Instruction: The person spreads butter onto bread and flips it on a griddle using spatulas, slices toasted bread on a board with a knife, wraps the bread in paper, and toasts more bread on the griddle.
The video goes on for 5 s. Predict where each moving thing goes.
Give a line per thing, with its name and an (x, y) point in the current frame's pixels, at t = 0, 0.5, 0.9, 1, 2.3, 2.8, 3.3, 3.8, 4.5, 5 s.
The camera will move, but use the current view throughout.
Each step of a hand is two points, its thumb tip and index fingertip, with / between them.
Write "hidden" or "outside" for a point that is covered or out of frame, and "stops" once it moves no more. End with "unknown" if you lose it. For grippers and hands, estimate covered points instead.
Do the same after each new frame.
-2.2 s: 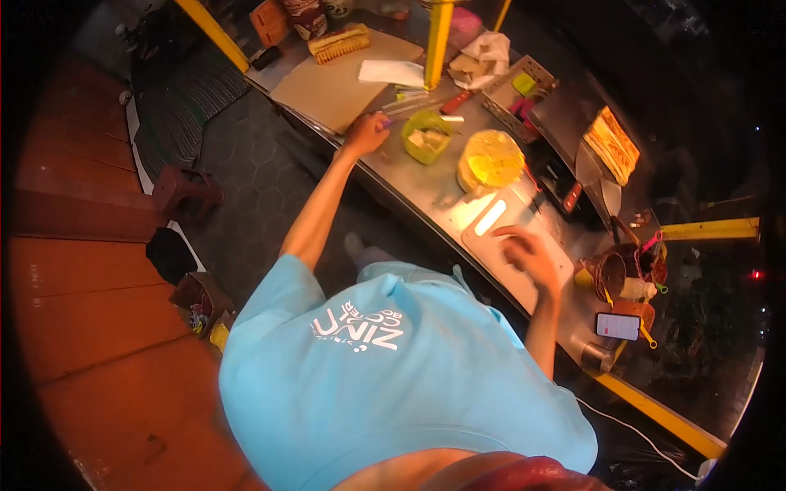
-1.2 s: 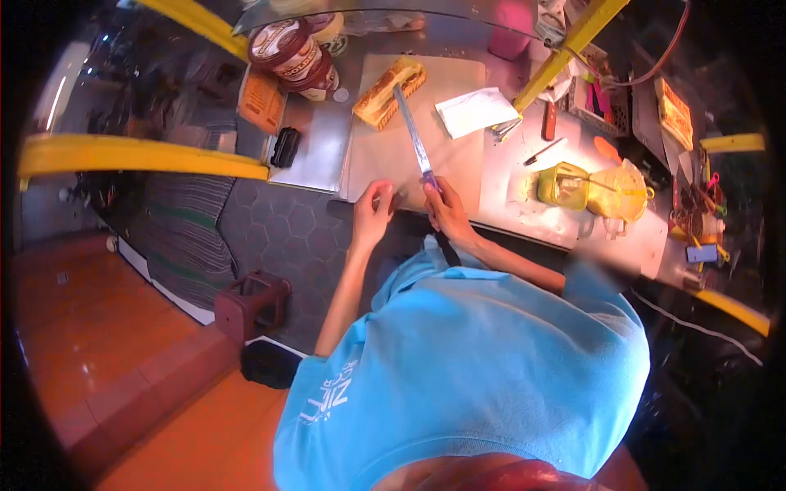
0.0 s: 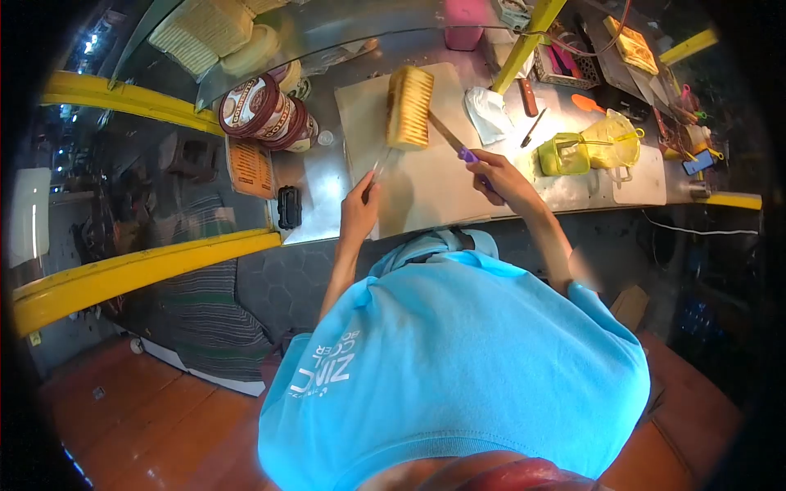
toasted ridged bread loaf: (410, 107) (419, 100) (428, 104) (428, 104) (417, 103) (416, 105) (416, 109) (420, 109) (412, 108) (442, 111)
long knife with purple handle: (458, 146) (472, 136) (465, 132) (464, 128) (439, 149) (430, 135) (433, 147) (459, 193) (425, 139) (480, 195)
two-pronged fork with dark handle: (375, 169) (379, 160) (362, 166) (367, 153) (392, 132) (386, 133) (385, 135) (387, 137) (397, 140) (412, 137)
left hand: (379, 188)/(373, 173) (380, 181)/(373, 169) (376, 189)/(365, 174) (375, 179)/(363, 164) (385, 147)/(385, 141) (380, 149)/(382, 143) (377, 151)/(378, 147) (379, 151)/(380, 143) (406, 151)/(403, 140) (418, 161)/(413, 135)
right hand: (473, 165)/(462, 161) (489, 155)/(478, 155) (480, 175)/(478, 159) (479, 175)/(475, 161) (446, 174)/(446, 157) (440, 164)/(439, 145) (445, 177)/(445, 156) (475, 240)/(477, 213) (432, 172)/(433, 147) (491, 239)/(486, 216)

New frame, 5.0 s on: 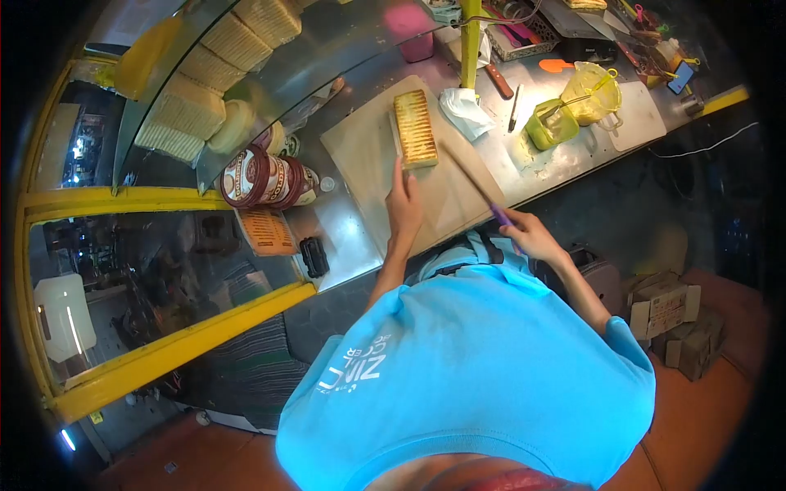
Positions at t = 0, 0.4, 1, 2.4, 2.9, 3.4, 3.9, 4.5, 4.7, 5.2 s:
toasted ridged bread loaf: (415, 128) (383, 121) (389, 117) (387, 121) (383, 122) (387, 123) (386, 124) stops
long knife with purple handle: (481, 193) (463, 159) (455, 140) (427, 132) (451, 168) (442, 150) (440, 163) (401, 134) (411, 146) (431, 175)
two-pronged fork with dark handle: (400, 160) (361, 192) (299, 187) (384, 77) (376, 78) (379, 85) (366, 88) (362, 90) (365, 89) (359, 88)
left hand: (414, 180)/(401, 158) (374, 206)/(362, 196) (312, 178)/(301, 167) (397, 62)/(395, 81) (394, 65)/(391, 85) (402, 69)/(391, 90) (386, 77)/(380, 97) (382, 78)/(374, 98) (381, 74)/(380, 94) (373, 74)/(373, 96)
right hand: (505, 231)/(494, 210) (496, 189)/(481, 171) (483, 177)/(476, 159) (446, 156)/(438, 140) (479, 202)/(469, 182) (460, 183)/(453, 171) (466, 202)/(457, 177) (417, 155)/(411, 141) (430, 172)/(424, 158) (457, 206)/(447, 186)

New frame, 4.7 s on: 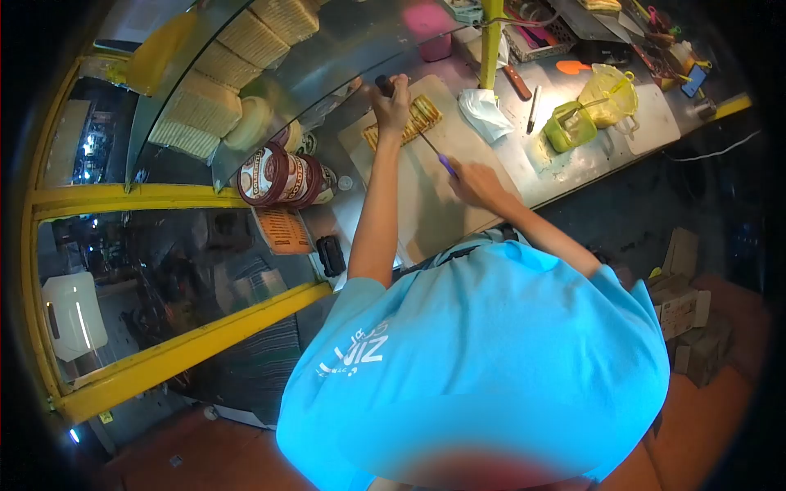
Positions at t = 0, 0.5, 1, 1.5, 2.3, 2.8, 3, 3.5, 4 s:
long knife with purple handle: (431, 146) (450, 176) (467, 179) (430, 148) (417, 153) (416, 153) (421, 159) (445, 176) (408, 156)
two-pronged fork with dark handle: (387, 88) (380, 88) (376, 89) (373, 95) (360, 98) (362, 98) (374, 103) (356, 107) (357, 107)
left hand: (403, 73)/(402, 94) (394, 74)/(394, 96) (396, 74)/(393, 93) (391, 81)/(384, 98) (375, 82)/(373, 96) (375, 80)/(378, 102) (386, 89)/(384, 92) (378, 86)/(378, 102) (377, 93)/(373, 93)
right hand: (450, 173)/(445, 159) (477, 207)/(467, 188) (498, 217)/(488, 195) (456, 180)/(446, 157) (440, 181)/(430, 159) (435, 178)/(430, 159) (445, 187)/(436, 164) (474, 212)/(464, 186) (434, 180)/(422, 158)

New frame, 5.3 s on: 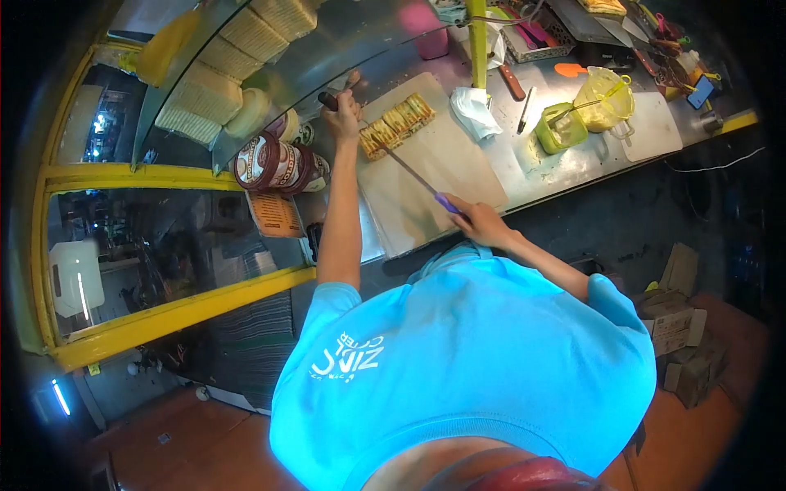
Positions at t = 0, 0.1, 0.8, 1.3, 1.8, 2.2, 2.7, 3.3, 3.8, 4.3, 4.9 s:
long knife with purple handle: (424, 183) (420, 180) (510, 151) (511, 136) (531, 147) stops
two-pronged fork with dark handle: (335, 106) (334, 103) (516, 208) (510, 166) (509, 159) stops
split buttered bread loaf: (603, 6) (603, 6) (603, 6) (603, 6) (603, 6) (603, 6) (603, 6) (597, 2) outside stops
metal spatula with reddish wooden handle: hidden hidden (628, 43) (628, 43) (628, 43) (627, 43) (624, 26) (586, 2) outside outside outside
metal spatula with dark handle: hidden hidden (643, 35) (643, 35) (643, 35) (646, 35) outside (641, 28) (644, 11) (626, 17) (619, 7)
left hand: (347, 91)/(345, 108) (346, 86)/(343, 104) (527, 234)/(536, 188) (457, 226)/(440, 206) (627, 157)/(628, 162) (643, 58)/(647, 68) (643, 41)/(642, 56) (611, 19)/(598, 28) (622, 18)/(610, 28) (605, 9)/(591, 14) (603, 7)/(593, 17)
right hand: (453, 218)/(443, 201) (449, 207)/(438, 200) (512, 185)/(503, 192) (514, 165)/(516, 159) (678, 71)/(683, 59) (669, 36)/(664, 38) outside (661, 24)/(658, 27) (660, 18)/(659, 17) (646, 9)/(642, 13) (637, 4)/(633, 7)

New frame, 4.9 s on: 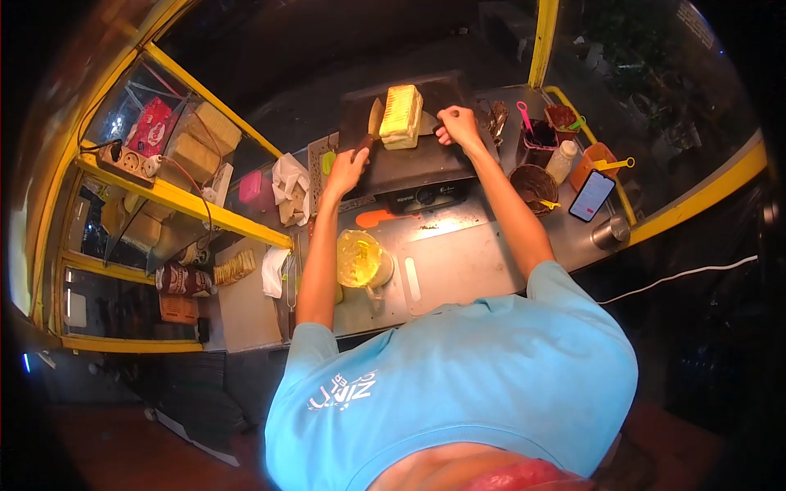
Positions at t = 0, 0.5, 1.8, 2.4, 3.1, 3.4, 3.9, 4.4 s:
split buttered bread loaf: (402, 117) (384, 126) (405, 115) (400, 120) (411, 118) (413, 119) (414, 114) (422, 122)
metal spatula with reddish wooden handle: (372, 128) (349, 135) (389, 143) (364, 124) (366, 100) (367, 123) (389, 122) (385, 138)
metal spatula with dark handle: (430, 124) (434, 148) (427, 102) (414, 83) (439, 111) (439, 111) (439, 106) (448, 113)
left hand: (365, 151)/(362, 164) (340, 157)/(344, 172) (380, 164)/(385, 179) (342, 129)/(350, 142) (335, 120)/(341, 138) (350, 133)/(352, 149) (386, 138)/(374, 147) (368, 152)/(373, 168)
right hand: (440, 112)/(439, 120) (444, 150)/(445, 149) (443, 120)/(441, 111) (429, 81)/(432, 80) (443, 95)/(444, 96) (442, 97)/(444, 99) (441, 91)/(445, 95) (450, 98)/(455, 101)

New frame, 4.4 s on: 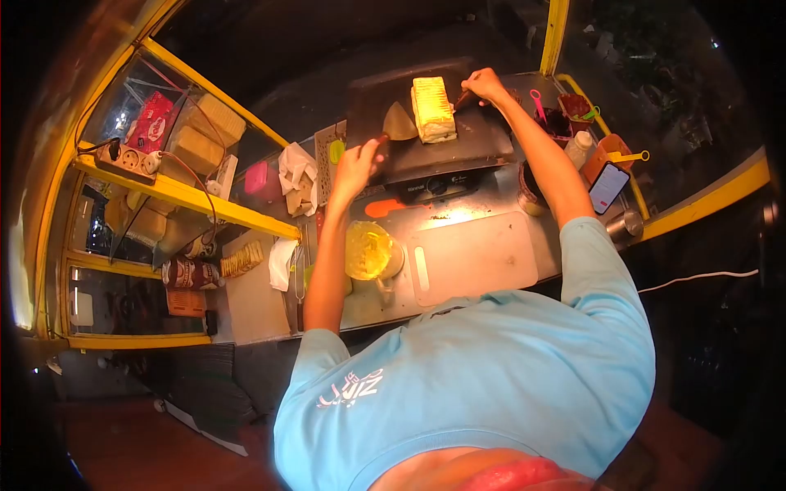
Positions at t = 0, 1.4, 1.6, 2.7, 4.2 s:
split buttered bread loaf: (432, 109) (407, 104) (393, 106) (426, 119) (418, 110)
metal spatula with reddish wooden handle: (394, 126) (315, 225) (313, 227) (338, 217) (394, 121)
metal spatula with dark handle: (459, 101) (432, 95) (417, 91) (453, 98) (447, 98)
left hand: (377, 141)/(382, 158) (293, 276)/(319, 277) (290, 281)/(316, 281) (312, 264)/(340, 266) (404, 126)/(385, 140)
right hand: (461, 85)/(466, 88) (434, 79)/(439, 81) (416, 73)/(421, 75) (453, 76)/(456, 81) (448, 81)/(456, 86)

